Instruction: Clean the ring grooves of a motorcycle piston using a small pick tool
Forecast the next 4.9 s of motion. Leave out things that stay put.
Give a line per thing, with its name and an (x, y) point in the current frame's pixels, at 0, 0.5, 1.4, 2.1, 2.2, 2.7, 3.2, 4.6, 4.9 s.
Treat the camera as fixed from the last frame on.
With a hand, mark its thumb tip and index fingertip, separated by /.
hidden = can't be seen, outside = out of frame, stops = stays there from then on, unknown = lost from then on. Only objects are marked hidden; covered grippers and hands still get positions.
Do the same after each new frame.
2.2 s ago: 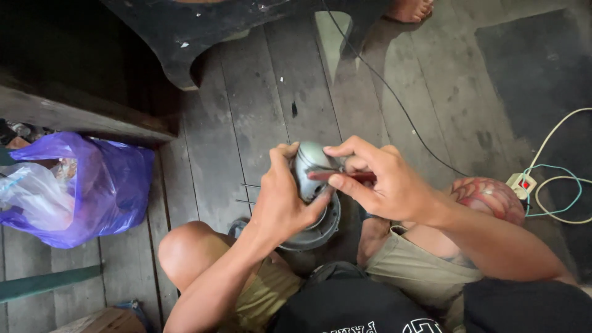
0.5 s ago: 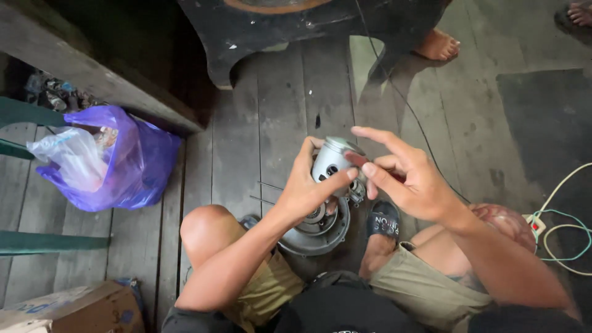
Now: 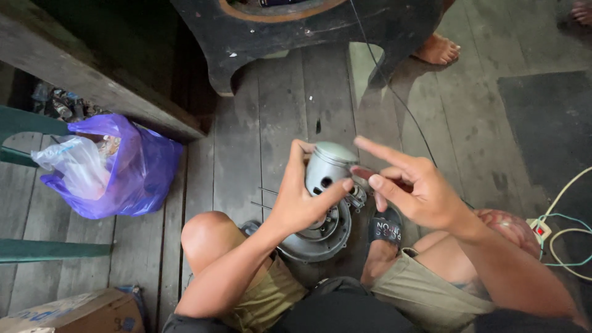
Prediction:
silver motorcycle piston: (328, 169) (339, 175) (333, 175) (319, 163) (321, 165) (341, 180) (335, 169) (335, 181) (336, 183)
small red-handled cleaning tool: (376, 179) (373, 179) (370, 181) (362, 172) (362, 171) (365, 184) (379, 172) (369, 190) (367, 196)
left hand: (351, 184)/(322, 154) (357, 184)/(332, 168) (353, 190)/(324, 161) (344, 177)/(315, 150) (342, 177)/(310, 146) (358, 202)/(333, 165) (352, 187)/(333, 149) (343, 201)/(346, 157) (344, 202)/(347, 158)
right hand: (377, 179)/(356, 143) (508, 140)/(571, 62) (366, 182)/(346, 151) (361, 174)/(343, 142) (362, 174)/(343, 143) (363, 185)/(344, 156) (381, 171)/(380, 166) (365, 196)/(355, 181) (367, 196)/(356, 181)

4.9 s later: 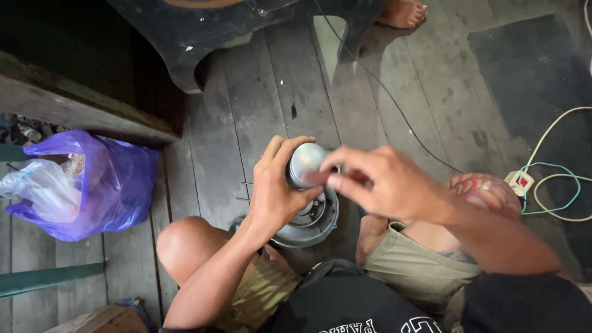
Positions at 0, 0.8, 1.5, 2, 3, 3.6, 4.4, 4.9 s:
silver motorcycle piston: (306, 167) (305, 162) (302, 157) (293, 154) (289, 157) (321, 163) (298, 157) (293, 157)
small red-handled cleaning tool: (337, 177) (334, 180) (348, 153) (337, 164) (344, 168) (354, 152) (344, 160) (336, 167)
left hand: (317, 186)/(312, 141) (323, 184)/(303, 135) (323, 177)/(286, 144) (303, 159)/(283, 146) (305, 171)/(277, 141) (313, 155)/(323, 148) (307, 167)/(304, 140) (301, 165)/(299, 146)
right hand: (336, 176)/(323, 163) (331, 184)/(325, 172) (342, 154)/(340, 148) (337, 169)/(313, 134) (342, 170)/(322, 135) (346, 152)/(351, 146) (341, 164)/(337, 155) (336, 169)/(333, 160)

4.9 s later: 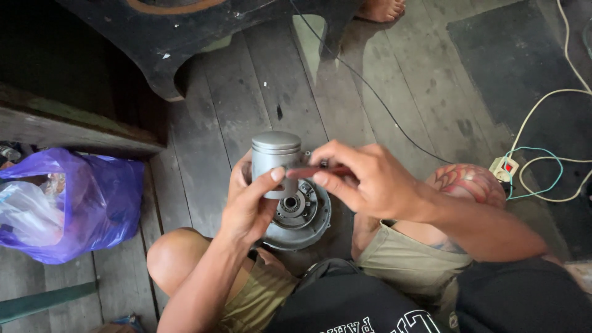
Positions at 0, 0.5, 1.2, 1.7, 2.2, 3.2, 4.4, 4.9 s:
silver motorcycle piston: (276, 164) (277, 164) (273, 156) (246, 143) (250, 130) (288, 166) (291, 178) (288, 171)
small red-handled cleaning tool: (319, 171) (325, 167) (331, 86) hidden hidden (325, 170) (336, 171) (321, 180)
left hand: (284, 172)/(281, 151) (283, 173)/(277, 143) (274, 161)/(273, 128) (239, 146)/(247, 121) (248, 137)/(252, 119) (310, 182)/(274, 141) (289, 167)/(304, 155) (282, 167)/(296, 151)
right hand: (319, 174)/(316, 164) (322, 172)/(318, 164) (327, 93)/(331, 100) unknown

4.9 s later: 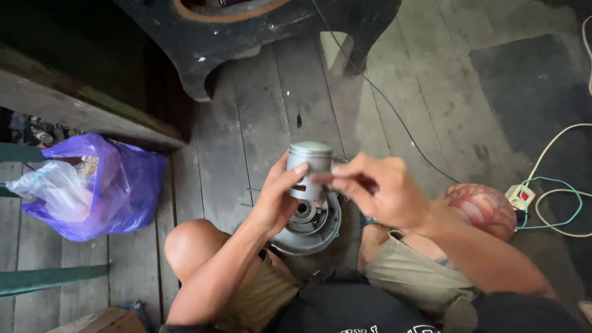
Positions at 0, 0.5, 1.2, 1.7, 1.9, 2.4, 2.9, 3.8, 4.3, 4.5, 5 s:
silver motorcycle piston: (309, 170) (301, 156) (306, 154) (303, 157) (301, 154) (315, 159) (329, 167) (331, 183) (322, 165) (317, 163) (312, 166)
small red-handled cleaning tool: (340, 180) (331, 174) (337, 177) (334, 184) (353, 166) (352, 168) (367, 171) (370, 162) (351, 174) (361, 157) (342, 190)
left hand: (305, 165)/(318, 152) (304, 173)/(299, 128) (315, 176)/(285, 139) (292, 154)/(299, 148) (309, 166)/(298, 140) (327, 176)/(311, 151) (331, 198)/(334, 168) (319, 188)/(340, 147) (322, 169)/(307, 142) (317, 161)/(311, 144) (305, 167)/(315, 147)
right hand: (337, 179)/(337, 174) (331, 173)/(331, 169) (331, 176)/(331, 169) (331, 187)/(333, 181) (348, 161)/(349, 160) (350, 165)/(347, 169) (351, 171)/(340, 145) (351, 199)/(358, 136) (353, 173)/(355, 167) (360, 157)/(364, 149) (337, 187)/(340, 185)

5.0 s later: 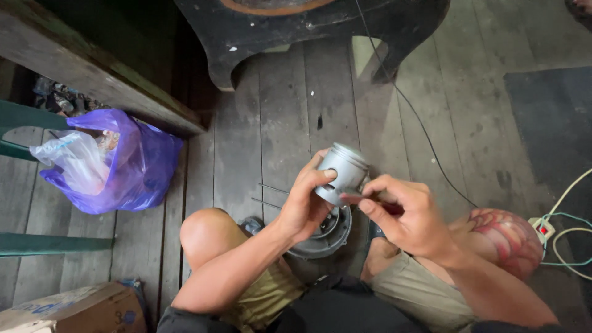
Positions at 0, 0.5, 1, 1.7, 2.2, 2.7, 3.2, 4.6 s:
silver motorcycle piston: (340, 174) (346, 172) (344, 178) (350, 182) (342, 175) (348, 170) (342, 171) (347, 172)
small red-handled cleaning tool: (368, 203) (388, 181) (388, 180) (378, 196) (378, 188) (394, 180) (370, 196) (390, 189)
left hand: (334, 174)/(345, 155) (333, 175)/(347, 156) (333, 180)/(348, 154) (341, 186)/(341, 160) (330, 174)/(343, 160) (340, 171)/(347, 159) (333, 168)/(344, 158) (354, 189)/(339, 147)
right hand: (363, 199)/(366, 198) (381, 178)/(382, 171) (384, 176)/(383, 172) (371, 196)/(367, 162) (369, 186)/(370, 178) (384, 175)/(385, 169) (363, 197)/(366, 187) (378, 188)/(373, 162)

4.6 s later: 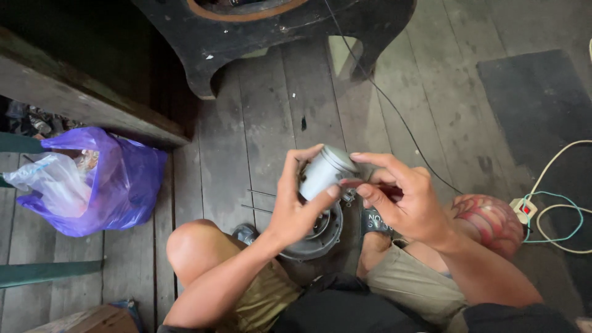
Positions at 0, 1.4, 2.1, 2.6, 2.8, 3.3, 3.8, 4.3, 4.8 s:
silver motorcycle piston: (327, 173) (327, 191) stops
small red-handled cleaning tool: (368, 186) (364, 199) (362, 191) (356, 206) (358, 187) (361, 182) (353, 200) (354, 200) (350, 203)
left hand: (334, 189)/(317, 149) (340, 208)/(327, 168) (337, 207)/(327, 166) stops
right hand: (356, 186)/(349, 161) (359, 197)/(359, 202) (360, 187)/(361, 203) (355, 196)/(366, 216) (357, 182)/(366, 199) (363, 174)/(375, 196) (359, 189)/(364, 207) (358, 195)/(365, 210) (354, 196)/(363, 215)

